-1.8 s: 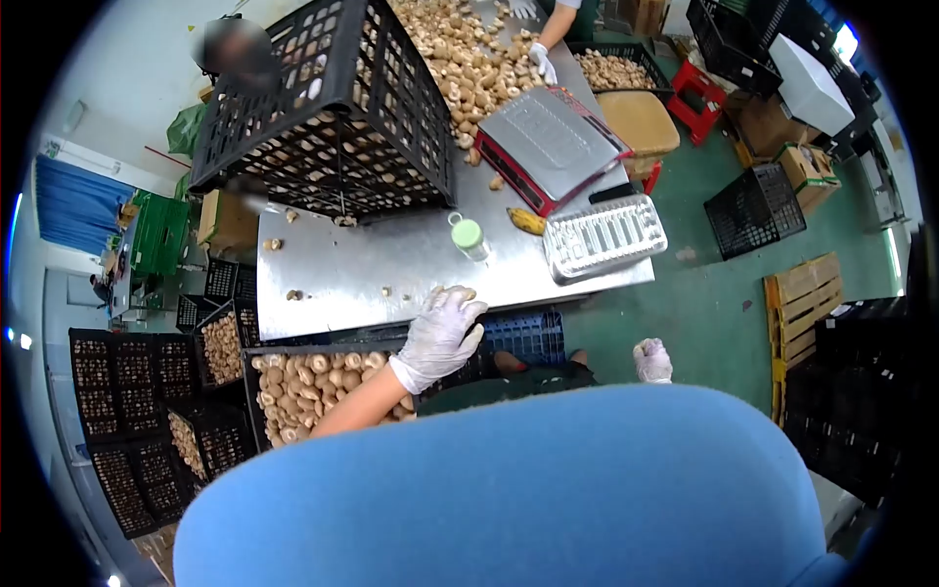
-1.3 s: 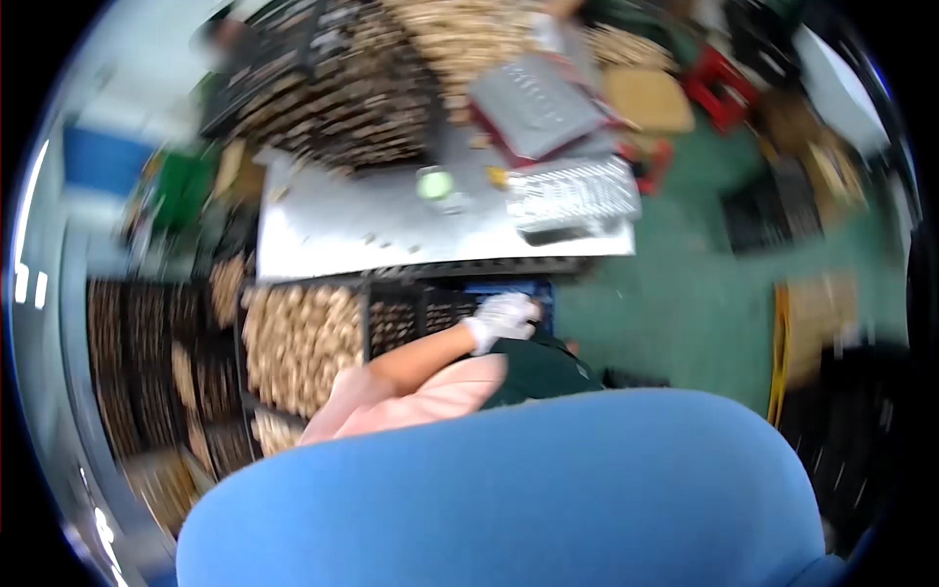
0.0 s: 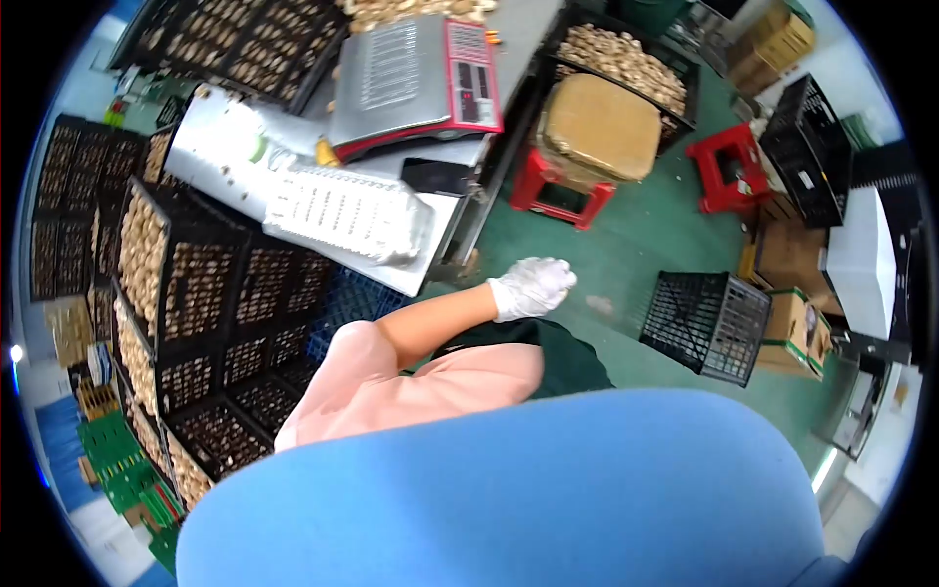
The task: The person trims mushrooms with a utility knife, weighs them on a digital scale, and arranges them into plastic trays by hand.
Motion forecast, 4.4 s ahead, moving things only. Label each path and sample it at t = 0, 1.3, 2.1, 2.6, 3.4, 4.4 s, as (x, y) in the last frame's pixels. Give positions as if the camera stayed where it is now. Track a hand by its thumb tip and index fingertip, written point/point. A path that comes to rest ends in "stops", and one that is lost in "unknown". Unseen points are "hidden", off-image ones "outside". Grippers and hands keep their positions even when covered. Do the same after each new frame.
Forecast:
few small mushrooms: hidden hidden hidden hidden (549, 250) (538, 140)
left hand: (561, 294)/(561, 289) (465, 213)/(466, 206) (574, 303)/(568, 302) (568, 300)/(566, 293) (566, 302)/(564, 291) (441, 220)/(429, 211)
right hand: (612, 352)/(608, 357) (640, 202)/(641, 210) (538, 213)/(543, 208) (478, 258)/(474, 238) (534, 249)/(543, 254) (510, 131)/(530, 149)

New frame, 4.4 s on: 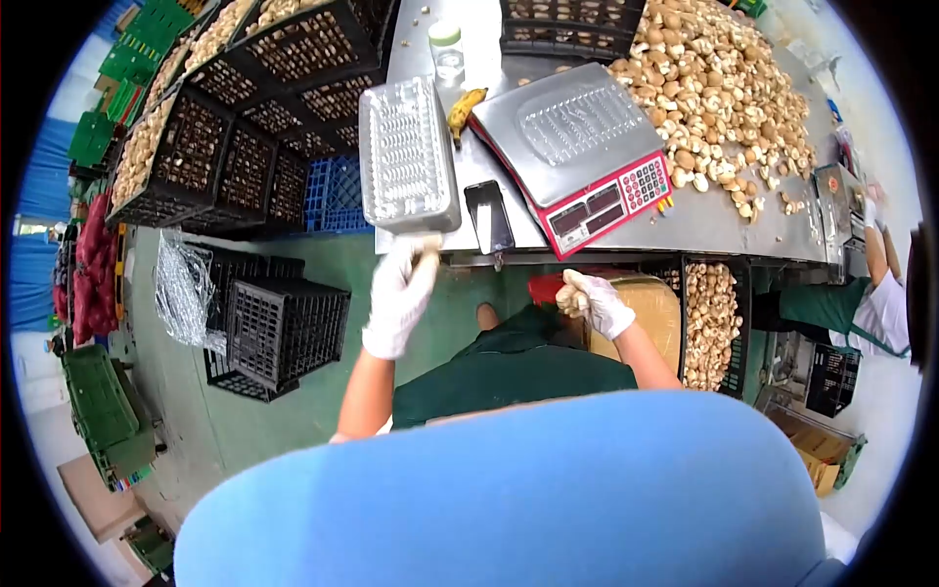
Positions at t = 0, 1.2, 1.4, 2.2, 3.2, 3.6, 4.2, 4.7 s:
orange utility knife: (663, 205) (663, 205) (663, 205) (663, 205) (663, 205) (663, 205) (658, 198) (660, 186)
round brown mushroom: hidden (670, 108) (604, 102) (611, 116) stops
small handful of mushrooms: hidden hidden hidden hidden (718, 235) (720, 235) (657, 250) (672, 234)
left hand: (434, 260)/(438, 245) (536, 176)/(519, 151) (578, 219)/(560, 198) (683, 232)/(693, 215) (723, 239)/(718, 224) (726, 242)/(720, 209) (670, 257)/(662, 243) (681, 241)/(674, 226)
right hand: (568, 270)/(559, 296) (664, 100)/(655, 104) (620, 105)/(611, 104) (661, 117)/(648, 106) (723, 228)/(722, 224) (758, 263)/(767, 274) (659, 213)/(665, 205) (668, 213)/(673, 201)

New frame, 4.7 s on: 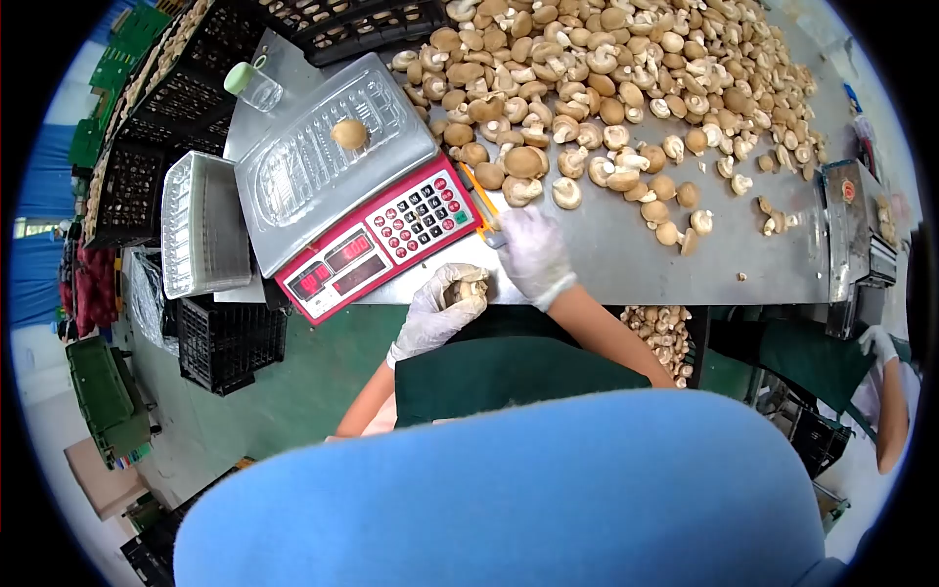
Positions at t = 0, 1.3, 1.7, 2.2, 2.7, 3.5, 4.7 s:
orange utility knife: (481, 208) (527, 274) (580, 240) (548, 270) (613, 233) (729, 343) (731, 245)
small handful of mushrooms: (468, 291) (469, 256) (477, 274) (492, 275) (496, 103) hidden hidden
left hand: (480, 303)/(480, 276) (488, 275)/(481, 246) (492, 285)/(483, 256) (510, 288)/(489, 255) (513, 118)/(490, 102) (613, 305)/(640, 268) (634, 205)/(651, 179)
right hand: (494, 249)/(504, 230) (549, 280)/(539, 263) (584, 255)/(581, 244) (553, 280)/(555, 264) (600, 237)/(613, 236) (704, 335)/(704, 328) (651, 214)/(680, 175)

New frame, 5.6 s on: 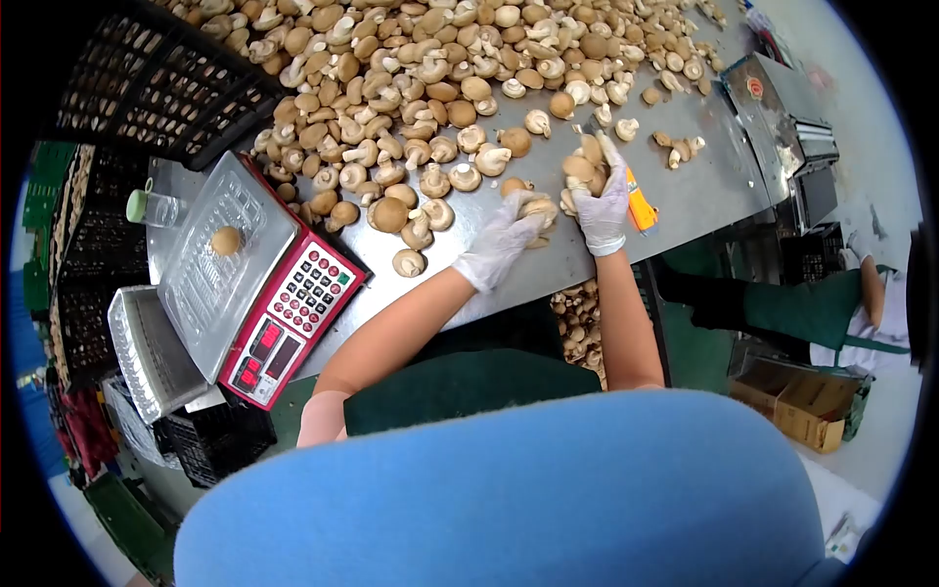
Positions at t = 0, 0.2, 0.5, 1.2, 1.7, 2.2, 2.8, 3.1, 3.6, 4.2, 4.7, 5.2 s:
orange utility knife: (638, 203) (638, 203) (638, 203) (638, 203) (638, 203) (623, 175) (597, 230) (558, 248) (591, 240) (537, 260) (502, 147) (653, 261)
large handful of mushrooms: (565, 188) (588, 182) (564, 177) (196, 266) (208, 264) (211, 273) stops
handful of brown mushrooms: hidden hidden hidden hidden hidden hidden (526, 197) (528, 229) (479, 253) (424, 276) (385, 288) (394, 253)
left hand: (546, 214)/(547, 200) (567, 193)/(561, 171) (534, 202)/(529, 169) (207, 295)/(176, 264) (219, 291)/(179, 252) (218, 270)/(179, 236) (529, 211)/(523, 186) (550, 252)/(546, 227) (503, 273)/(492, 248) (441, 270)/(415, 261) (402, 297)/(393, 283) (398, 259)/(402, 243)
right hand: (563, 178)/(597, 139) (597, 161)/(615, 138) (594, 167)/(592, 140) (194, 270)/(168, 237) (206, 254)/(175, 225) (624, 186)/(647, 165) (585, 237)/(594, 227) (555, 259)/(560, 252) (587, 245)/(588, 235) (519, 268)/(521, 259) (493, 157)/(499, 146) (628, 265)/(629, 262)

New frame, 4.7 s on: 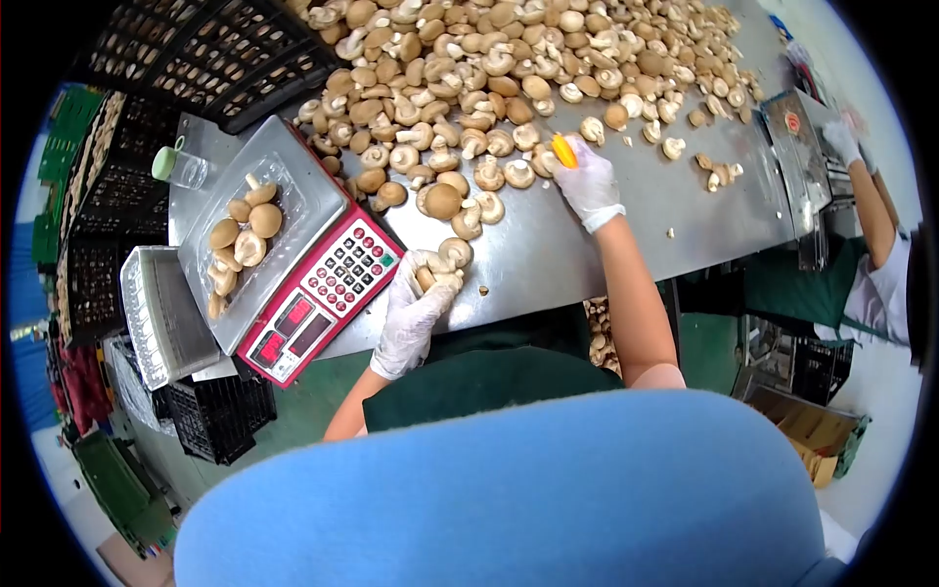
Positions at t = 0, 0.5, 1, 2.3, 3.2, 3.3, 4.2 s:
orange utility knife: (562, 150) (688, 278) (559, 198) (579, 201) stops
handful of brown mushrooms: (436, 274) (447, 240) (406, 233) (183, 275) hidden hidden hidden
left hand: (453, 285)/(445, 270) (450, 247)/(458, 230) (418, 240)/(404, 205) (176, 272)/(179, 251) (175, 284)/(172, 264) (187, 278)/(178, 258) (187, 295)/(173, 275)
right hand: (550, 158)/(555, 148) (665, 279)/(666, 276) (543, 216)/(558, 176) (264, 238)/(225, 196) (338, 118)/(334, 123) (330, 135)/(333, 136) (264, 149)/(260, 137)

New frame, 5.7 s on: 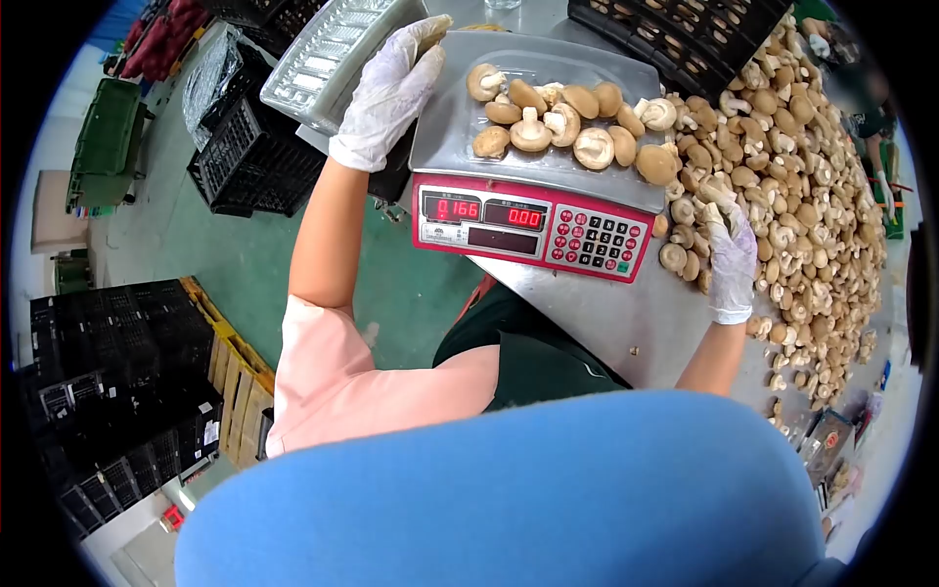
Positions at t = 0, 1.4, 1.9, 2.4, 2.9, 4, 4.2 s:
clear plastic tray: (565, 120) (565, 120) (564, 115) (580, 128) (731, 374) (750, 444) (750, 444)
large handful of mushrooms: (555, 122) (555, 122) (555, 122) (574, 135) (734, 383) (748, 440) (748, 440)
brown-capped mushroom: hidden (708, 192) (616, 127) (620, 146) (744, 412) hidden hidden
pale stemmed mushrooms: hidden hidden hidden (775, 422) (775, 422) (781, 424) (789, 459)
left hand: (439, 53)/(444, 24) (481, 89)/(484, 53) (445, 94)/(445, 61) (500, 126)/(510, 79) (727, 364)/(751, 325) (768, 407)/(781, 404) (782, 403)/(788, 417)
right hand: (711, 208)/(707, 189) (722, 186)/(715, 179) (697, 100)/(702, 99) (680, 183)/(676, 176) (743, 443)/(743, 437) (780, 423)/(781, 416) (794, 464)/(793, 444)

